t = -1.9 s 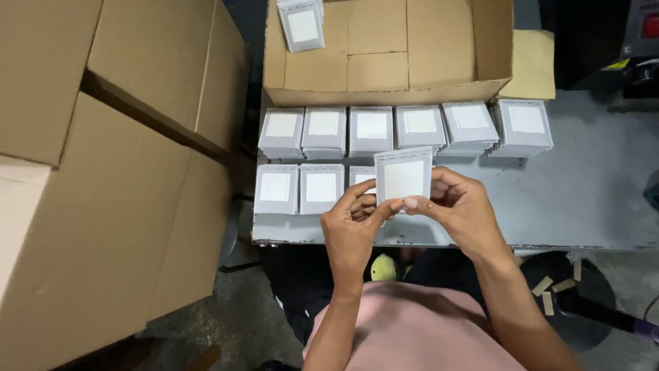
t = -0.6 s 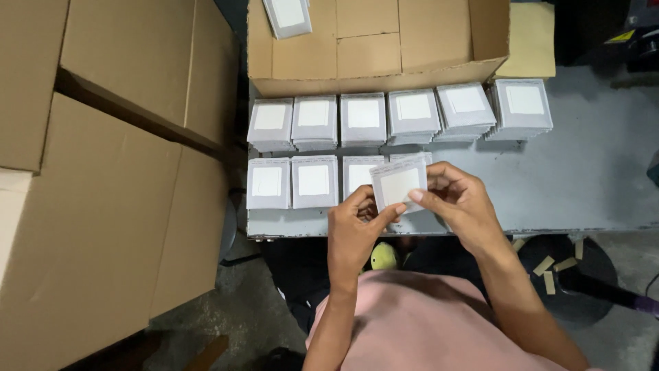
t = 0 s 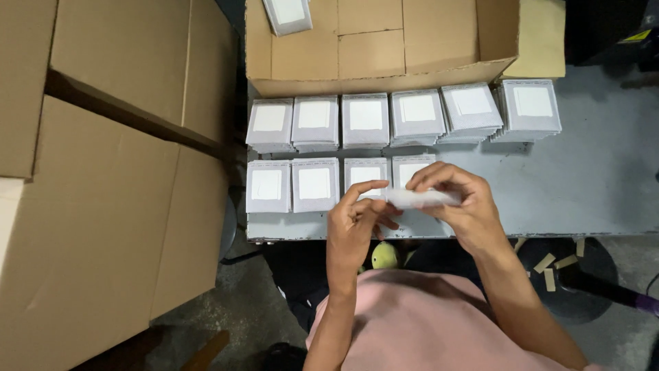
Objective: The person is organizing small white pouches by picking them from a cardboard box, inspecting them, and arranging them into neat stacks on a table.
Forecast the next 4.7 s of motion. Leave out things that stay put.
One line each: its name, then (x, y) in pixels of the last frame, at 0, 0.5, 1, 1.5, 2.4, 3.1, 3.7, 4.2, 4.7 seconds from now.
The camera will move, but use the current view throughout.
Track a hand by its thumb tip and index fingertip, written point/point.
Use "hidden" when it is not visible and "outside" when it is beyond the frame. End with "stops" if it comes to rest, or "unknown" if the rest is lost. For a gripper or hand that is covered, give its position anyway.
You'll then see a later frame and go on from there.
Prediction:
small white pouch: (420, 198) (401, 209) (402, 220) (400, 217) (414, 198) (422, 186) (389, 201) (381, 186) (366, 185)
left hand: (385, 197)/(388, 186) (382, 204)/(375, 192) (391, 209)/(391, 218) (373, 204)/(384, 214) (407, 220)/(384, 192) (305, 201)/(352, 171) (371, 212)/(362, 197) (343, 221)/(337, 209) (350, 225)/(349, 212)
right hand: (410, 203)/(417, 190) (434, 192)/(422, 196) (393, 212)/(402, 179) (408, 210)/(415, 183) (417, 202)/(416, 180) (417, 192)/(415, 181) (401, 202)/(399, 200) (394, 190)/(396, 172) (374, 191)/(383, 166)

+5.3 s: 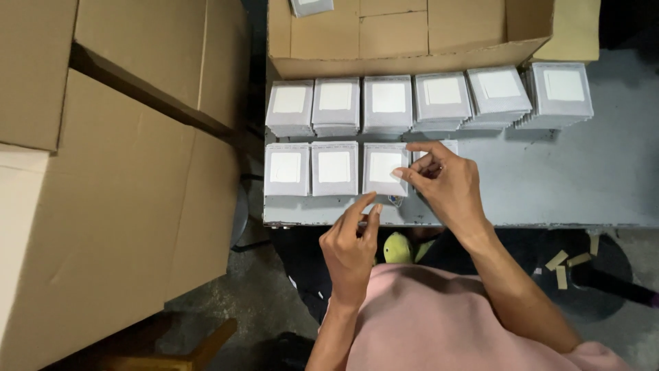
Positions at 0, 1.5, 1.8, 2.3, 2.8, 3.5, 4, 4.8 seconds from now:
small white pouch: (386, 168) (399, 161) stops
small white pouch: outside outside outside outside outside (440, 98) (458, 167) (457, 138)
left hand: (379, 208)/(373, 198) (261, 120)/(335, 97) outside outside outside (415, 84)/(405, 87) (426, 138)/(427, 155) (436, 171)/(424, 158)
right hand: (394, 172)/(406, 151) (408, 61)/(407, 57) outside outside outside (423, 78)/(429, 73) (432, 145)/(433, 145) (435, 163)/(445, 141)

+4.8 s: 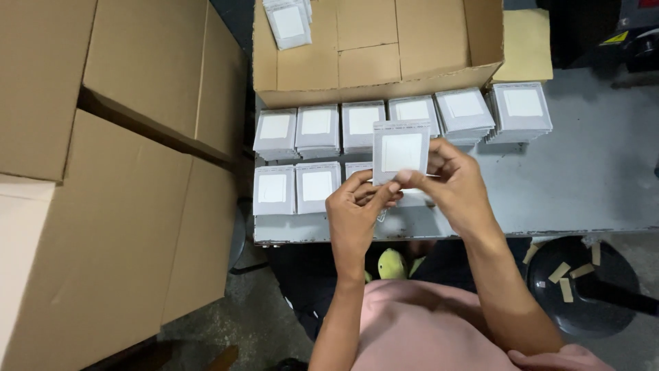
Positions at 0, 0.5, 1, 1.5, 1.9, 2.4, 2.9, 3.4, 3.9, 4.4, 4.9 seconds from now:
small white pouch: (401, 154) (392, 166) (392, 167) (402, 183) (394, 182) (400, 182) (407, 173) (405, 177) (403, 177) (416, 175) (414, 173)
left hand: (398, 185)/(388, 174) (375, 173)/(374, 185) (368, 172)/(375, 182) (365, 169)/(374, 161) (376, 177)/(356, 155) (381, 173)/(376, 165) (403, 187)/(391, 173) (400, 188)/(389, 176) (395, 188)/(379, 172) (385, 179)/(381, 167) (398, 184)/(393, 186)
right hand: (397, 178)/(405, 157) (403, 164)/(398, 171) (396, 184)/(400, 168) (394, 192)/(401, 179) (418, 176)/(400, 181) (399, 179)/(398, 164) (410, 166)/(416, 151) (413, 171)/(422, 137) (407, 178)/(408, 159) (414, 182)/(430, 137) (420, 182)/(426, 175)

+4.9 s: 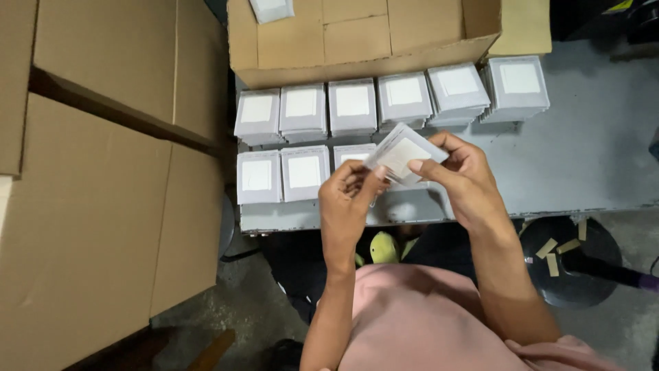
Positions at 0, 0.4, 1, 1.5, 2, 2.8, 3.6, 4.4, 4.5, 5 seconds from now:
small white pouch: (405, 156) (385, 156) (356, 142) (365, 162) (348, 167) (343, 172) stops
small white pouch: (272, 7) (272, 7) (272, 7) (272, 7) (272, 7) (272, 7) (272, 7) (272, 7) (272, 7) outside
left hand: (388, 168)/(382, 170) (379, 170)/(367, 164) (331, 152)/(327, 145) (292, 179)/(294, 172) (334, 204)/(336, 192) (339, 204)/(339, 191) (333, 202)/(332, 193) (266, 18)/(268, 11) (267, 24)/(269, 8) (270, 20)/outside
right hand: (411, 165)/(418, 157) (396, 161)/(399, 162) (376, 142)/(380, 139) (379, 165)/(388, 144) (363, 170)/(372, 147) (352, 189)/(350, 160) (352, 201)/(348, 169) (364, 59)/(361, 37) (351, 43)/(349, 30) outside

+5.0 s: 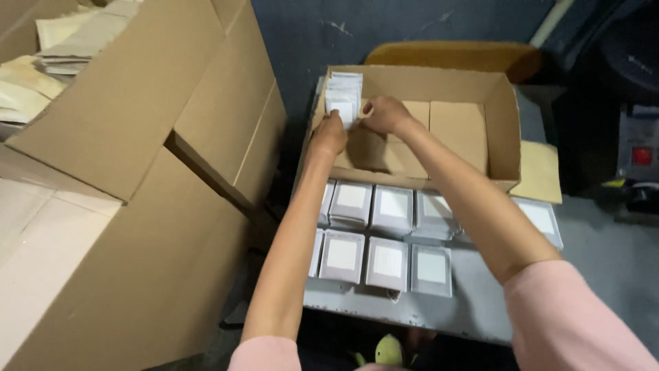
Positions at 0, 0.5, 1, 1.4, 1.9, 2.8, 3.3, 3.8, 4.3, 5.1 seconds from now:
small white pouch: (342, 112) (333, 111) (336, 112) (361, 107) (381, 195) (416, 272) (420, 261) (389, 254) (388, 253) (400, 267)
left hand: (341, 133)/(334, 113) (335, 125)/(333, 107) (336, 127)/(337, 114) (342, 107)/(344, 104) (398, 160)/(384, 170) (401, 234)/(408, 248) (416, 252)/(409, 256) (402, 250)/(390, 252) (396, 246)/(390, 259) (379, 240)/(392, 233)
right hand: (363, 119)/(364, 110) (356, 115)/(357, 115) (363, 113)/(363, 110) (396, 107)/(399, 98) (415, 179)/(417, 164) (441, 230)/(432, 244) (427, 241)/(431, 245) (405, 265)/(412, 245) (411, 250)/(406, 251) (411, 275)/(423, 265)

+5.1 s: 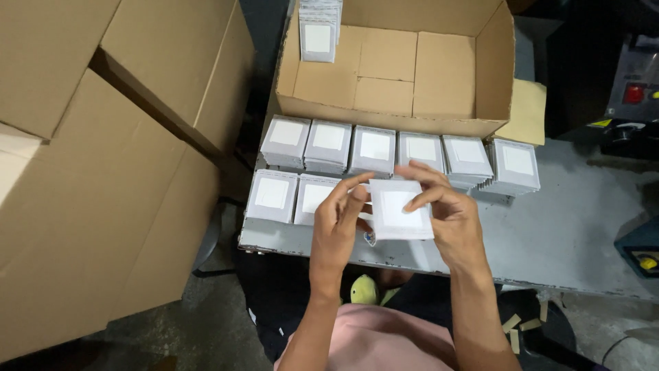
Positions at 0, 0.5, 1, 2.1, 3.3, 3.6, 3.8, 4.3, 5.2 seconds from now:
small white pouch: (401, 209) (394, 219) (397, 226) (394, 213) (404, 201) (398, 198) (400, 195) (394, 192) (367, 208)
left hand: (361, 183)/(375, 176) (386, 205)/(380, 189) (377, 200)/(380, 203) (385, 201)/(377, 199) (383, 202)/(363, 177) (392, 218)/(366, 178) (389, 212)/(361, 177) (374, 208)/(352, 181) (344, 220)/(348, 197)
right hand: (394, 220)/(407, 210) (392, 210)/(395, 196) (392, 209)/(388, 200) (401, 205)/(411, 174) (400, 218)/(415, 185) (397, 212)/(409, 182) (393, 218)/(409, 177) (397, 198)/(405, 182) (371, 215)/(388, 186)

